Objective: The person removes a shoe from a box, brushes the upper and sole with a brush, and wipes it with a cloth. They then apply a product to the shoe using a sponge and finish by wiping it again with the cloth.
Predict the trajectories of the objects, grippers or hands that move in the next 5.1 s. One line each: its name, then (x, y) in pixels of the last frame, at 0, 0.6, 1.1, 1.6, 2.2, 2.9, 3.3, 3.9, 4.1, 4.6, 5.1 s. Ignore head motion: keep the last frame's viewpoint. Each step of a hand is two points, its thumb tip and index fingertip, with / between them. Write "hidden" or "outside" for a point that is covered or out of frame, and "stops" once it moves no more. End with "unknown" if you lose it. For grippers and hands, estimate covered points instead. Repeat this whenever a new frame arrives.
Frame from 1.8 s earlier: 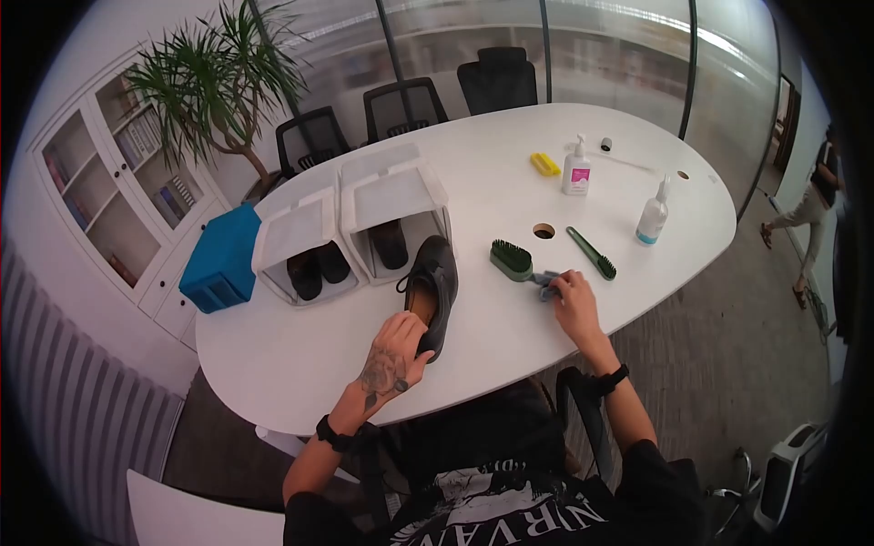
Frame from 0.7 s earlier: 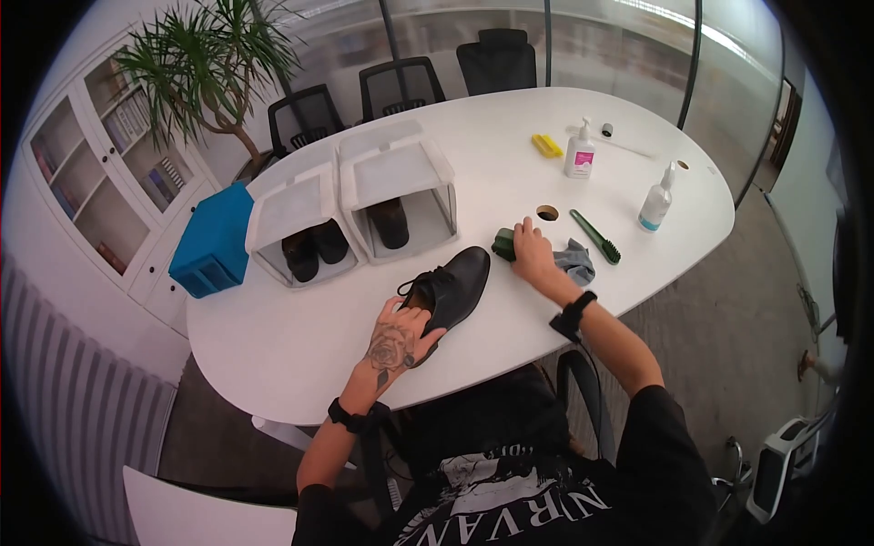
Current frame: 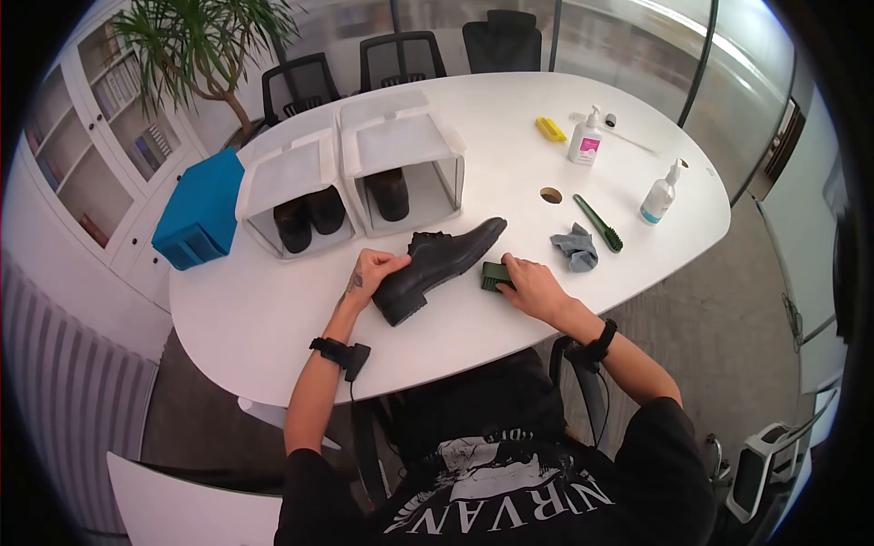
black leather lace-up shoe: (434, 266) (435, 270) (448, 277) (434, 279) (429, 278) (427, 277) (428, 277) (428, 279) (434, 285) stops
wide green shoe brush: (497, 277) (503, 299) (500, 245) (469, 254) (472, 267) (469, 262) (470, 253) (468, 268) (473, 251) (473, 270) (478, 295)
left hand: (407, 257)/(403, 274) (414, 279)/(409, 283) (443, 281)/(401, 283) (437, 271)/(406, 267) (434, 278)/(394, 259) (436, 274)/(399, 265) (444, 241)/(407, 259) (437, 260)/(403, 259) (436, 261)/(406, 262) (445, 279)/(408, 276) (439, 280)/(424, 271)
right hand: (503, 287)/(509, 268) (506, 316)/(494, 276) (499, 239)/(494, 213) (467, 271)/(462, 232) (467, 293)/(467, 234) (459, 292)/(461, 239) (461, 276)/(465, 220) (461, 296)/(460, 239) (462, 273)/(473, 223) (463, 295)/(470, 237) (471, 318)/(467, 257)

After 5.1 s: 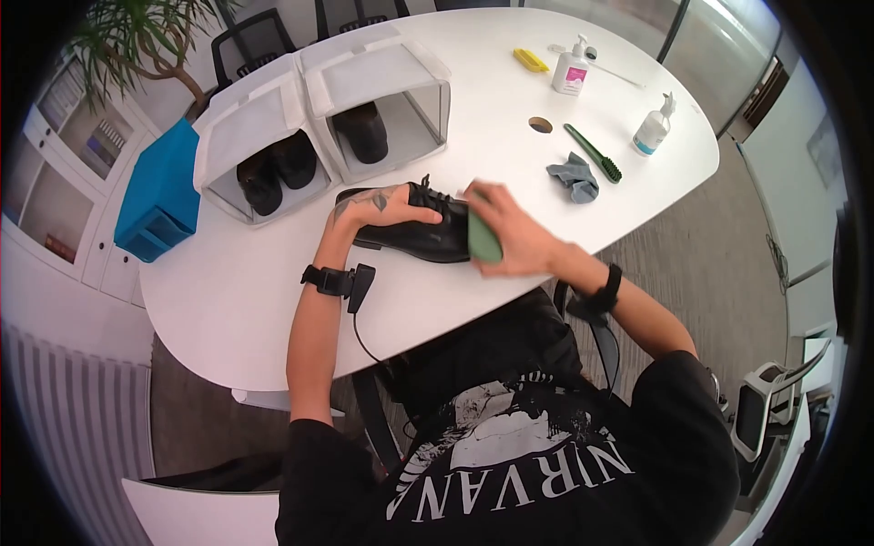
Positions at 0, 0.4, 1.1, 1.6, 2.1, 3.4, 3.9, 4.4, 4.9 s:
wide green shoe brush: (483, 235) (501, 198) (461, 234) (456, 238) (464, 226) (490, 191) (468, 201) (465, 240) (487, 245)
left hand: (433, 222)/(413, 214) (441, 223)/(424, 222) (437, 194)/(408, 215) (436, 184)/(422, 202) (432, 188)/(410, 210) (434, 184)/(421, 203) (438, 184)/(416, 202) (434, 185)/(418, 196) (435, 179)/(420, 192)
right hand: (476, 261)/(465, 192) (489, 225)/(494, 165) (457, 261)/(447, 186) (450, 271)/(439, 194) (460, 252)/(454, 183) (479, 218)/(487, 154) (458, 232)/(462, 160) (462, 267)/(447, 195) (484, 272)/(465, 201)

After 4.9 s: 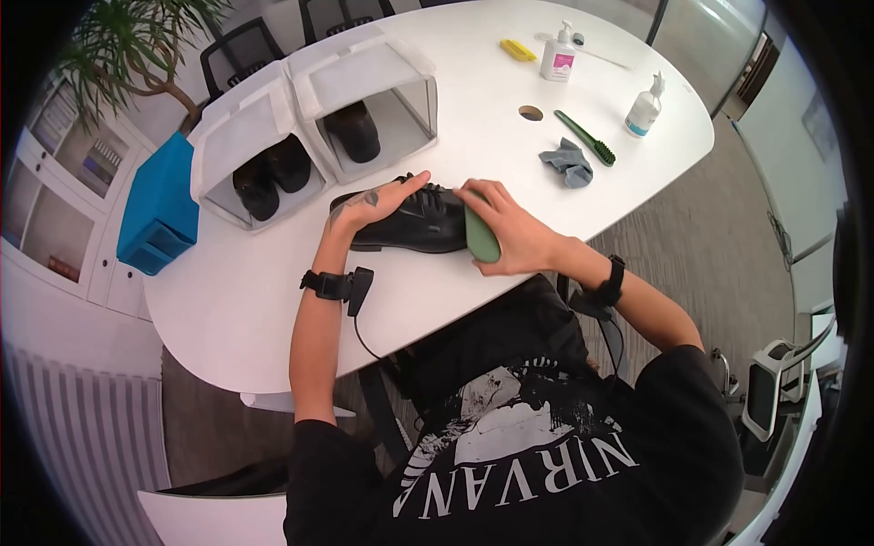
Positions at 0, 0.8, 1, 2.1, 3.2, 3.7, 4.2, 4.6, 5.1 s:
wide green shoe brush: (481, 233) (452, 210) (459, 183) (482, 206) (453, 206) (459, 214) (464, 219) (456, 196) (448, 187)
left hand: (425, 172)/(413, 186) (425, 175)/(416, 185) (424, 173)/(412, 182) (425, 172)/(417, 180) (422, 168)/(418, 168) (422, 172)/(415, 174) (423, 166)/(418, 167) (424, 167)/(412, 174) (421, 172)/(412, 175)
right hand: (480, 261)/(456, 191) (451, 227)/(442, 154) (452, 219)/(449, 149) (476, 241)/(470, 169) (445, 236)/(444, 152) (453, 248)/(451, 167) (456, 245)/(460, 176) (445, 216)/(455, 161) (440, 206)/(451, 154)

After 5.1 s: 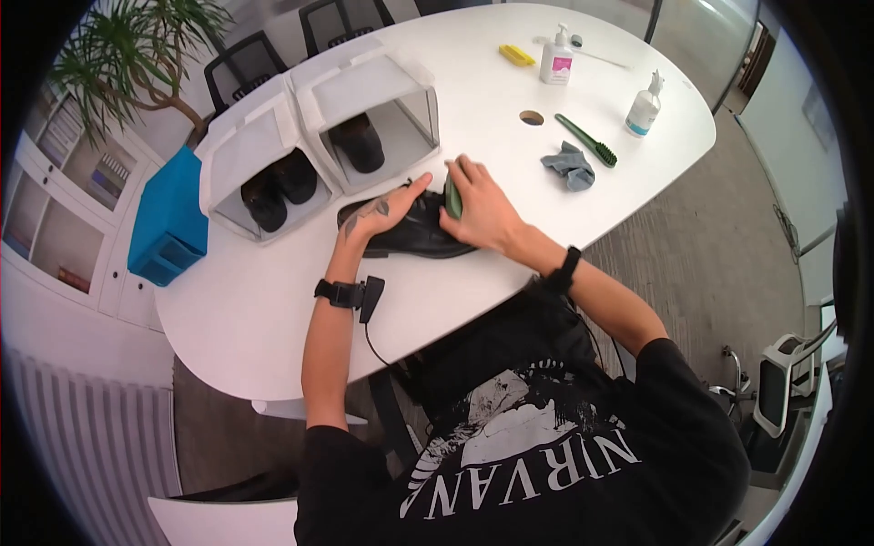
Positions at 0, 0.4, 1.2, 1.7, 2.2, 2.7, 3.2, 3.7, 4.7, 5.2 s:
black leather lace-up shoe: (418, 228) (416, 225) (428, 224) (431, 225) (432, 225) (424, 225) (423, 223) (423, 221) (428, 218) (453, 181)
wide green shoe brush: (452, 195) (451, 190) (511, 187) (487, 177) (506, 222) (470, 213) (460, 224) (462, 223) (503, 195) (531, 171)
left hand: (426, 180)/(417, 184) (423, 183)/(418, 190) (425, 184)/(419, 193) (427, 178)/(420, 186) (429, 178)/(420, 202) (428, 179)/(419, 197) (423, 179)/(414, 198) (423, 179)/(407, 198) (425, 175)/(411, 195) (464, 206)/(444, 204)
right hand: (445, 213)/(454, 163) (445, 214)/(447, 162) (504, 208)/(507, 161) (481, 197)/(479, 154) (507, 245)/(487, 191) (468, 238)/(457, 181) (453, 247)/(452, 190) (457, 245)/(455, 189) (499, 216)/(494, 161) (535, 203)/(507, 132)

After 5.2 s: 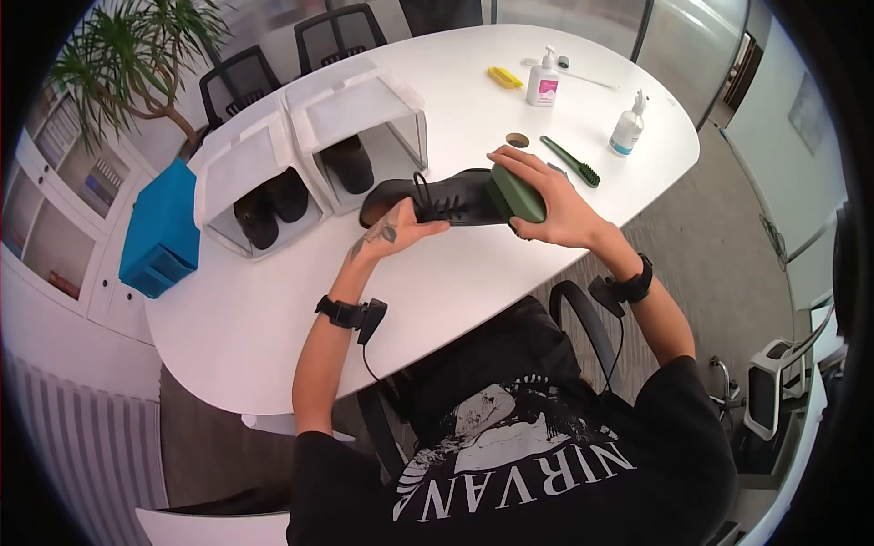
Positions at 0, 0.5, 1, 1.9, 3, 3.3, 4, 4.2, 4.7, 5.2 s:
black leather lace-up shoe: (441, 203) (438, 230) (436, 231) (433, 244) (448, 247) (448, 234) (433, 227) (420, 233) (425, 230) (411, 230)
wide green shoe brush: (516, 194) (482, 230) (470, 220) (394, 210) (405, 219) (496, 242) (458, 224) (429, 218) (451, 228) (415, 219)
left hand: (451, 227)/(433, 225) (460, 265)/(447, 254) (462, 261)/(439, 263) (462, 266)/(449, 256) (463, 261)/(441, 248) (463, 270)/(448, 264) (452, 259)/(441, 249) stops
right hand: (520, 224)/(494, 157) (495, 252)/(450, 195) (484, 242)/(456, 194) (404, 230)/(378, 203) (419, 239)/(388, 219) (501, 264)/(471, 229) (464, 242)/(437, 210) (432, 235)/(407, 204) (454, 242)/(423, 214) (424, 236)/(392, 210)

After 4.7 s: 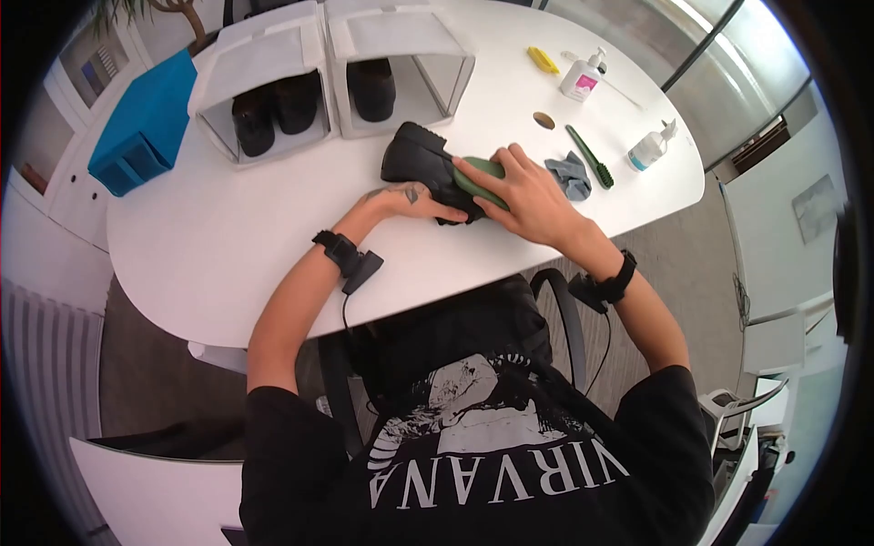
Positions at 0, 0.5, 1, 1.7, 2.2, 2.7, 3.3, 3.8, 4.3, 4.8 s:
black leather lace-up shoe: (440, 176) (422, 172) (456, 204) (455, 200) (437, 181) (460, 183) (441, 175) (463, 175) (461, 158) (461, 159)
wide green shoe brush: (479, 179) (442, 158) (391, 142) (393, 133) (470, 156) (525, 195) (483, 152) (503, 141) (499, 137) (496, 119)
left hand: (468, 219)/(455, 208) (464, 218)/(450, 206) (470, 214)/(464, 185) (471, 213)/(461, 188) (459, 215)/(447, 209) (462, 215)/(457, 201) (467, 209)/(460, 194) (476, 168)/(449, 165) (466, 170)/(441, 163) (467, 168)/(440, 165)
right hand: (477, 195)/(454, 156) (447, 179)/(421, 142) (398, 166)/(378, 134) (400, 158)/(381, 123) (470, 183)/(452, 142) (524, 223)/(509, 181) (481, 180)/(468, 136) (497, 155)/(499, 121) (492, 149)/(498, 122) (485, 133)/(494, 105)

